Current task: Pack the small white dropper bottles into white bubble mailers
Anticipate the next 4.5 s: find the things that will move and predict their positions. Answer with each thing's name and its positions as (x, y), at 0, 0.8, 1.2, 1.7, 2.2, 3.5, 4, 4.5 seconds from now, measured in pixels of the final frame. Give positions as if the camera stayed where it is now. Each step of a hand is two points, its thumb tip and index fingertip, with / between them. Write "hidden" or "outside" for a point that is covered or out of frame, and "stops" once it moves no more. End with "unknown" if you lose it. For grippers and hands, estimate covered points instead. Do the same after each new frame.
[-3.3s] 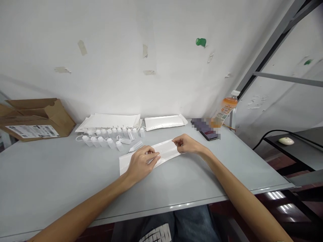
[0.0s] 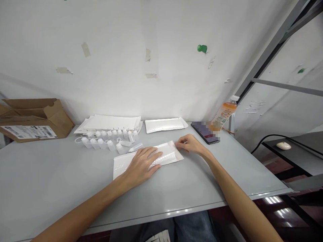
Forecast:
white bubble mailer: (148, 159) (146, 161) (149, 159) (172, 119) (165, 121) stops
white bubble mailer: hidden hidden hidden hidden hidden (117, 120) (118, 116) (153, 106)
left hand: (159, 164)/(162, 154) (160, 165)/(163, 156) (164, 165)/(166, 154) (161, 161)/(162, 155) (160, 161)/(160, 158) (111, 120)/(114, 128) (115, 122)/(117, 131) (136, 136)/(136, 140)
right hand: (174, 144)/(177, 149) (167, 152)/(167, 150) (171, 146)/(171, 147) (187, 113)/(188, 115) (180, 118)/(182, 118) (142, 116)/(142, 118) (142, 106)/(141, 107) (178, 109)/(181, 109)

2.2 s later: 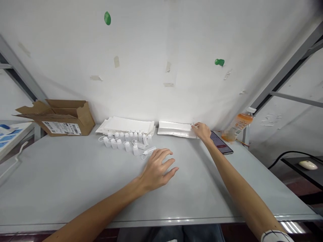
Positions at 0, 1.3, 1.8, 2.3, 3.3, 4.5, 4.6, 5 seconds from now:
white bubble mailer: hidden (134, 123) (135, 119) (169, 113) (184, 160) (177, 160) stops
small white dropper bottle: hidden hidden hidden hidden hidden (188, 140) (193, 137) (203, 153)
left hand: (176, 167)/(175, 164) (134, 124)/(135, 131) (137, 126)/(137, 133) (155, 140)/(154, 144) (173, 170)/(166, 173) (185, 168)/(182, 157) (187, 170)/(184, 157) (182, 163)/(184, 162)
right hand: (193, 126)/(194, 125) (156, 122)/(155, 123) (158, 112)/(157, 112) (193, 117)/(196, 118) (148, 137)/(152, 128) (190, 134)/(190, 138) (195, 134)/(194, 137) (206, 150)/(206, 153)

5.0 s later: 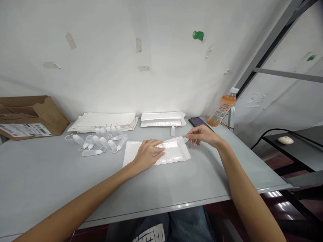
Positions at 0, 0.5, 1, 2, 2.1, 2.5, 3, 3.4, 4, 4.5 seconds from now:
white bubble mailer: (157, 152) (157, 152) (156, 150) (151, 151) stops
small white dropper bottle: (173, 132) (173, 132) (173, 132) (173, 132) (172, 131) (182, 130) (176, 139) hidden hidden hidden
left hand: (164, 152)/(166, 151) (168, 155)/(165, 150) (166, 153)/(164, 145) (164, 158)/(162, 145) stops
right hand: (186, 137)/(187, 140) (185, 139)/(188, 142) (183, 143)/(183, 143) (175, 135)/(176, 138) (176, 126)/(180, 133) (181, 125)/(184, 128) (177, 137)/(179, 135) (176, 149)/(175, 149) (175, 150)/(174, 151) (174, 151)/(172, 150)

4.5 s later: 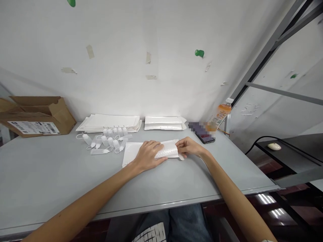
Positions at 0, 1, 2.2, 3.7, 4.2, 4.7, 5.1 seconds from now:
white bubble mailer: (153, 152) (155, 152) (165, 120) (159, 122) stops
white bubble mailer: hidden hidden hidden (114, 120) (114, 121) (112, 101) (153, 118)
left hand: (166, 157)/(164, 148) (160, 156)/(166, 146) (169, 124)/(169, 118) (91, 117)/(95, 121) (91, 117)/(95, 122) (90, 117)/(95, 121) (94, 117)/(99, 121)
right hand: (177, 152)/(174, 152) (182, 148)/(174, 144) (191, 131)/(190, 133) (129, 127)/(127, 126) (131, 127)/(127, 128) (133, 105)/(131, 105) (181, 128)/(176, 128)

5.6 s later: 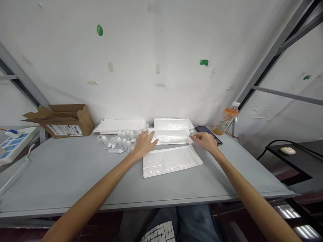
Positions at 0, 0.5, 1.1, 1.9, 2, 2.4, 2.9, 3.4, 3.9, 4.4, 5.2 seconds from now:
white bubble mailer: (171, 137) (174, 123) (172, 121) stops
white bubble mailer: (171, 161) (171, 161) (171, 161) (157, 163) (157, 163) (154, 163) (157, 163) (156, 161) (156, 159) (153, 158) (151, 156)
small white dropper bottle: hidden hidden hidden hidden hidden (129, 136) (153, 123) (183, 141) (183, 137) hidden hidden
small white dropper bottle: hidden hidden hidden hidden hidden hidden (148, 120) (181, 137) (178, 138) (178, 138) (181, 139)
left hand: (157, 140)/(156, 137) (165, 131)/(162, 125) (173, 140)/(170, 130) (166, 173)/(164, 158) (167, 172)/(163, 160) (167, 169)/(165, 157) (167, 173)/(165, 155) (171, 159)/(168, 154) (167, 150)/(169, 152) (164, 148)/(166, 150) (162, 145)/(163, 148)

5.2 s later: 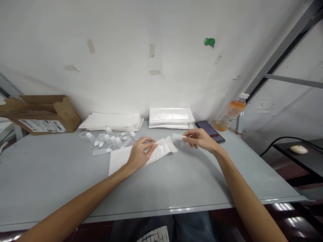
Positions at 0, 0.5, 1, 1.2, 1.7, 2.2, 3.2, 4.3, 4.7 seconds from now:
white bubble mailer: (143, 155) (143, 157) (142, 155) (142, 153) (170, 149) (163, 125) (168, 115) (172, 115) (173, 116)
left hand: (156, 143)/(158, 146) (158, 146)/(160, 148) (155, 144)/(158, 145) (154, 143)/(157, 143) (168, 164)/(164, 134) (157, 137)/(163, 120) (167, 118)/(167, 112) (166, 122)/(172, 114) (165, 134)/(175, 127)
right hand: (182, 138)/(182, 141) (169, 150)/(167, 150) (174, 139)/(174, 141) (172, 140)/(172, 141) (193, 127)/(199, 132) (194, 121)/(190, 127) (190, 125)/(188, 135) (188, 128)/(187, 136) (220, 115)/(217, 124)

